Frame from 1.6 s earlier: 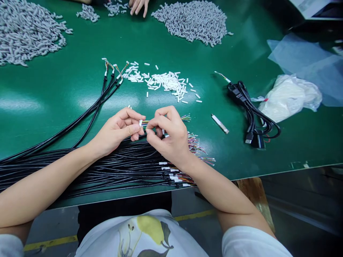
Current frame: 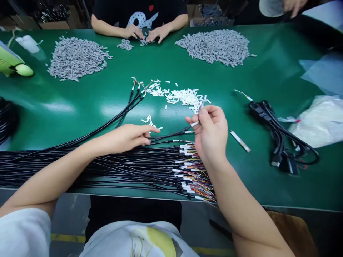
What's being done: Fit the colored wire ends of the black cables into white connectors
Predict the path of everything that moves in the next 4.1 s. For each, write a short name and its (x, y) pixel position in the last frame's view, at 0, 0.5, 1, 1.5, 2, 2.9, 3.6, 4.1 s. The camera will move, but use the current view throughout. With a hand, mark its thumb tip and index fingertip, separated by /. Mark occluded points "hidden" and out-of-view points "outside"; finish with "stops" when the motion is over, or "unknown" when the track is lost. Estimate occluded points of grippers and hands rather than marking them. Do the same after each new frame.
black cable with colored wire ends: (185, 129) (125, 94) (145, 94) (145, 94) hidden hidden hidden hidden
black cable with colored wire ends: hidden hidden hidden (167, 130) (171, 137) (164, 141) (174, 140) (175, 139)
small white connector: (132, 99) (113, 83) (131, 84) (131, 84) hidden hidden hidden hidden
left hand: (149, 141)/(159, 134) (120, 113)/(122, 105) (130, 146)/(132, 146) (133, 142)/(130, 146) (142, 147)/(143, 147) (160, 127)/(155, 129) (151, 134)/(151, 129) (154, 132)/(153, 133)
right hand: (200, 108)/(202, 110) (184, 117)/(186, 113) (193, 108)/(194, 109) (166, 130)/(153, 125) (163, 136)/(161, 149) (154, 142)/(155, 150) (164, 132)/(163, 134) (165, 134)/(163, 135)

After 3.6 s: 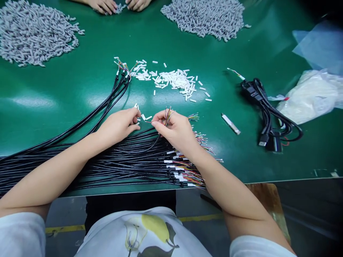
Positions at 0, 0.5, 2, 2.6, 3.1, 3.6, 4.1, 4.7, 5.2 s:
black cable with colored wire ends: (165, 130) (165, 129) (167, 134) (160, 125) (160, 124) (158, 124) (159, 127) (158, 125) (157, 130)
small white connector: hidden (144, 119) (148, 127) (142, 118) (141, 117) (140, 116) (141, 117) (140, 116) (143, 117)
left hand: (140, 126)/(140, 120) (142, 123)/(142, 124) (153, 130)/(150, 127) (147, 120)/(146, 119) (145, 119)/(146, 118) (144, 117)/(143, 116) (145, 119)/(144, 117) (145, 118)/(143, 116) (147, 117)/(145, 118)
right hand: (153, 123)/(152, 124) (154, 125)/(152, 125) (158, 124)/(156, 129) (166, 104)/(160, 108) (167, 102)/(161, 107) (164, 107)/(163, 110) (160, 112)/(165, 114) (161, 114)/(167, 112) (158, 124)/(159, 126)

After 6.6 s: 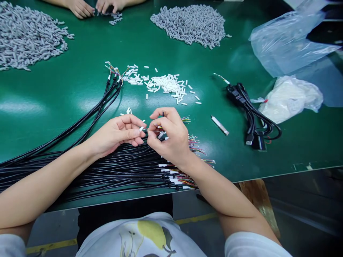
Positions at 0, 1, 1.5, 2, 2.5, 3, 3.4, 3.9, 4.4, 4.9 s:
black cable with colored wire ends: (162, 137) (162, 138) (155, 135) (153, 128) (153, 129) (152, 130) (153, 132) (156, 139) (154, 137) (162, 136)
small white connector: (141, 129) (143, 132) (138, 125) (137, 122) (136, 122) (136, 121) (136, 121) hidden hidden hidden
left hand: (146, 132)/(144, 127) (150, 139)/(145, 131) (145, 128)/(140, 124) (138, 121)/(134, 121) (139, 122)/(135, 122) (137, 122)/(134, 123) (137, 123)/(134, 123) (143, 121)/(142, 118) (138, 121)/(135, 126) (146, 129)/(139, 135)
right hand: (153, 130)/(150, 133) (151, 130)/(150, 133) (151, 123)/(154, 126) (160, 110)/(155, 107) (161, 109)/(159, 109) (158, 112)/(161, 112) (156, 115)/(158, 116) (149, 124)/(152, 120) (153, 121)/(156, 121) (141, 130)/(147, 129)

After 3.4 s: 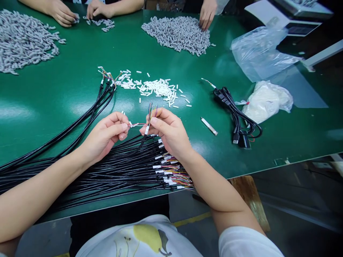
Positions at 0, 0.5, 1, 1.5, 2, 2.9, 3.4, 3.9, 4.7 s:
black cable with colored wire ends: (146, 134) (149, 141) (147, 140) (155, 138) (157, 137) (159, 133) (156, 141) stops
small white connector: (129, 124) hidden hidden hidden (137, 134) (134, 133) (137, 130) (136, 133) (137, 134)
left hand: (130, 126)/(128, 126) (136, 124)/(135, 121) (131, 124)/(128, 129) (139, 132)/(133, 138) (141, 136)/(140, 125) (136, 131)/(130, 140) (140, 131)/(141, 126) (141, 135)/(137, 131) (143, 137)/(137, 132)
right hand: (148, 118)/(150, 119) (142, 126)/(145, 123) (145, 124)/(149, 124) (135, 133)/(141, 132) (146, 124)/(149, 130) (143, 130)/(138, 133) (141, 135)/(139, 139) (145, 131)/(144, 136) (144, 131)/(145, 137)

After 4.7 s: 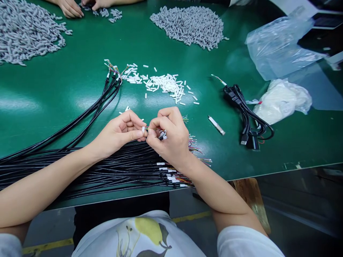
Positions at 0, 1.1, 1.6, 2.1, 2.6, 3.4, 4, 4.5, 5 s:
black cable with colored wire ends: (162, 136) (162, 137) (153, 130) (153, 129) (153, 130) (153, 130) (153, 131) (151, 132) (152, 129)
small white connector: (143, 129) (144, 132) (133, 119) (133, 118) (133, 118) (136, 119) stops
left hand: (149, 133)/(143, 128) (151, 136)/(143, 129) (137, 120)/(138, 118) (137, 119)/(138, 118) (136, 120)/(138, 118) (139, 116)/(137, 120) stops
right hand: (150, 127)/(151, 133) (149, 130)/(149, 134) (160, 108)/(154, 111) (159, 109)/(159, 114) (156, 112)/(159, 115) (153, 115)/(160, 116) (155, 113)/(160, 115) (151, 121)/(157, 119) (156, 114)/(159, 119)

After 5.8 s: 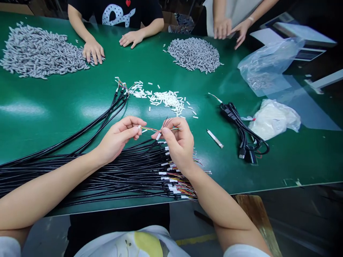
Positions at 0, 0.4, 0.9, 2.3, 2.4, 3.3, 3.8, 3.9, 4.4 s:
black cable with colored wire ends: (157, 140) (157, 140) (157, 140) (165, 144) (167, 147) stops
small white connector: (139, 127) (140, 128) (139, 128) (149, 137) (146, 137) (148, 139) stops
left hand: (142, 128)/(145, 125) (142, 128)/(145, 125) (142, 128)/(144, 126) (150, 134)/(149, 137) (150, 135)/(150, 133) (153, 142)/(147, 138) stops
right hand: (162, 127)/(166, 131) (162, 127)/(166, 130) (159, 128)/(164, 129) (154, 138)/(154, 141) (155, 140)/(154, 143) (156, 139)/(155, 144) (155, 139)/(155, 143) stops

